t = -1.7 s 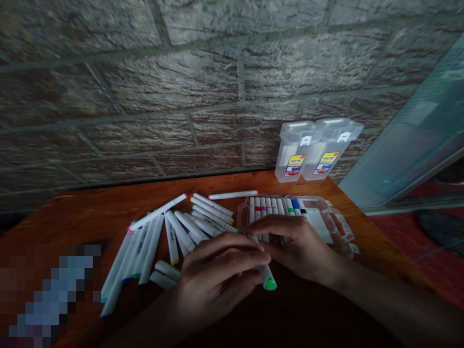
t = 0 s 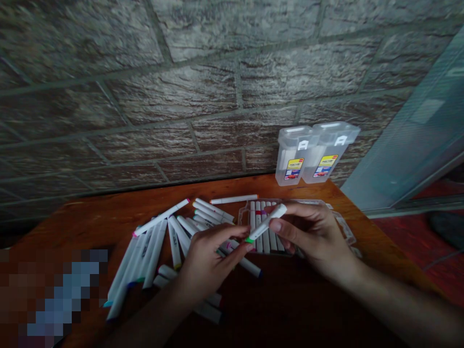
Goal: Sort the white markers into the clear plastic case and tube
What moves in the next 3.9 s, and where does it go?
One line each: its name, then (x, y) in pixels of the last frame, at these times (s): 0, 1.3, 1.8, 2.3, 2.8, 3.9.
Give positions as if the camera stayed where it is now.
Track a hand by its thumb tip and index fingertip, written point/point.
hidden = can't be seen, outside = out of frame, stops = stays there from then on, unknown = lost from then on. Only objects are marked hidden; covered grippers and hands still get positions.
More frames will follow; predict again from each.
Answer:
white marker with green band: (264, 226) (255, 270) (256, 271) (257, 272) (263, 237) (263, 259)
left hand: (249, 244)/(252, 232) (249, 248)/(257, 245) (250, 249)/(257, 247) (248, 249)/(256, 247) (251, 248)/(255, 244) (245, 232)/(247, 217)
right hand: (267, 230)/(267, 222) (262, 275)/(247, 266) (261, 274)/(249, 264) (261, 273)/(249, 264) (266, 242)/(265, 232) (252, 257)/(245, 236)

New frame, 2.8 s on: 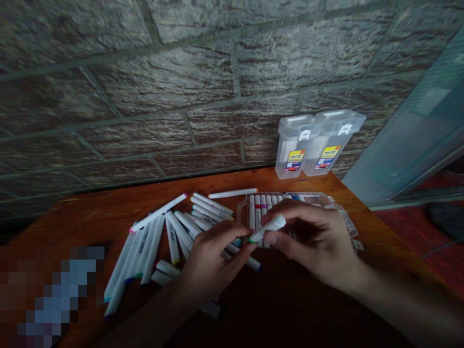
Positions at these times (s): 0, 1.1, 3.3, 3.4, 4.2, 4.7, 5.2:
white marker with green band: (263, 231) (263, 254) (313, 217) (313, 217) (319, 231) stops
white marker with dark red end: (188, 283) (188, 283) (188, 283) (188, 283) (188, 283) (188, 283) (189, 304)
left hand: (250, 243)/(255, 239) (244, 226)/(246, 212) (327, 252)/(329, 248) (328, 253)/(328, 250) (316, 272)/(311, 265) (156, 322)/(181, 301) (168, 287)/(185, 260)
right hand: (265, 237)/(265, 227) (251, 252)/(244, 231) (310, 207)/(305, 200) (310, 208)/(306, 201) (300, 208)/(295, 205) (228, 269)/(224, 269) (215, 284)/(199, 276)

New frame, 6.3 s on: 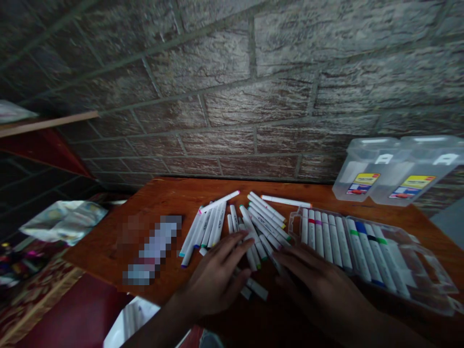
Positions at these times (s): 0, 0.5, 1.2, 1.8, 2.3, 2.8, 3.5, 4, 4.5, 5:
white marker with green ends: hidden hidden hidden hidden (275, 210) (294, 216) (322, 225) (323, 219) (314, 217) (317, 224)
white marker with dark blue end: (270, 253) (264, 249) (265, 249) (279, 273) stops
white marker with dark red end: (254, 286) (244, 271) stops
left hand: (244, 268)/(253, 241) (233, 253)/(238, 233) (228, 251)/(232, 245) (222, 233)/(228, 221) (273, 231)/(273, 217) (331, 250)/(318, 223) (296, 220)/(304, 218) (295, 220)/(302, 212) (293, 226)/(298, 211) (296, 238)/(302, 219)
right hand: (282, 274)/(269, 258) (275, 296)/(262, 261) (279, 294)/(265, 274) (281, 296)/(265, 277) (303, 246)/(292, 228) unknown

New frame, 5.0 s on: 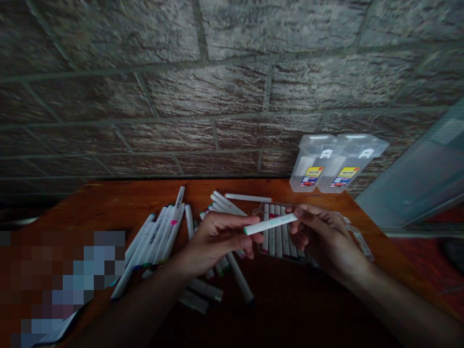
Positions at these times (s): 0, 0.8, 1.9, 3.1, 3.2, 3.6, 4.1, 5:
left hand: (253, 242)/(259, 219) (246, 228)/(256, 227) (255, 244)/(259, 222) (251, 227)/(258, 217) (254, 233)/(259, 217) (251, 224)/(257, 219) (254, 233)/(257, 218) (256, 229)/(254, 227)
right hand: (294, 210)/(292, 219) (296, 212)/(290, 218) (296, 210)/(294, 222) (301, 211)/(297, 225) (300, 210)/(296, 223) (301, 214)/(295, 218) (300, 213)/(293, 216) (296, 226)/(290, 225)

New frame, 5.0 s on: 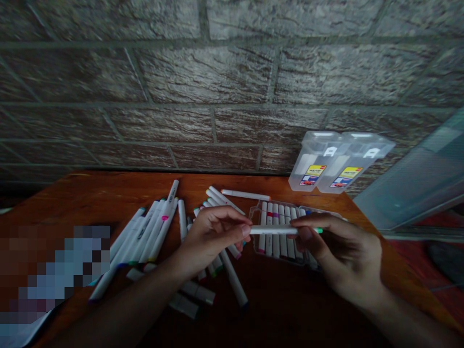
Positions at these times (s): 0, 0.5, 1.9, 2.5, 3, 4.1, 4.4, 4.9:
white marker with green ends: (279, 230) (275, 218) (276, 225) (276, 225) (273, 223) (274, 228) stops
left hand: (254, 228)/(252, 226) (250, 227)/(256, 210) (256, 232)/(254, 226) (255, 230)/(251, 229) (255, 232)/(254, 222) (256, 227)/(252, 234) (259, 238)/(254, 229) (256, 227)/(251, 236)
right hand: (298, 226)/(291, 226) (299, 208)/(294, 219) (297, 216)/(290, 224) (295, 217)/(289, 231) (297, 214)/(293, 229) (291, 220)/(288, 235) stops

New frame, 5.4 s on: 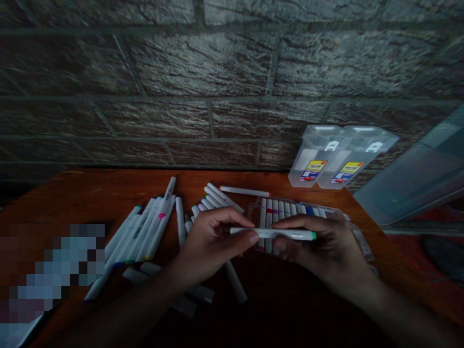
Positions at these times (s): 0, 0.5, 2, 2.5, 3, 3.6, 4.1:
white marker with green ends: (273, 234) (273, 246) (270, 244) (270, 241) (271, 246) (267, 238) (262, 231)
left hand: (260, 237)/(254, 233) (263, 248)/(267, 246) (259, 237)/(267, 240) (258, 233)/(266, 235) (262, 246)/(272, 244) (254, 228)/(261, 231) (240, 217)/(249, 220)
right hand: (274, 242)/(273, 234) (268, 253)/(272, 246) (270, 252)/(271, 246) (271, 247)/(272, 241) (268, 247)/(271, 249) (272, 245)/(272, 242) (277, 239)/(276, 239)

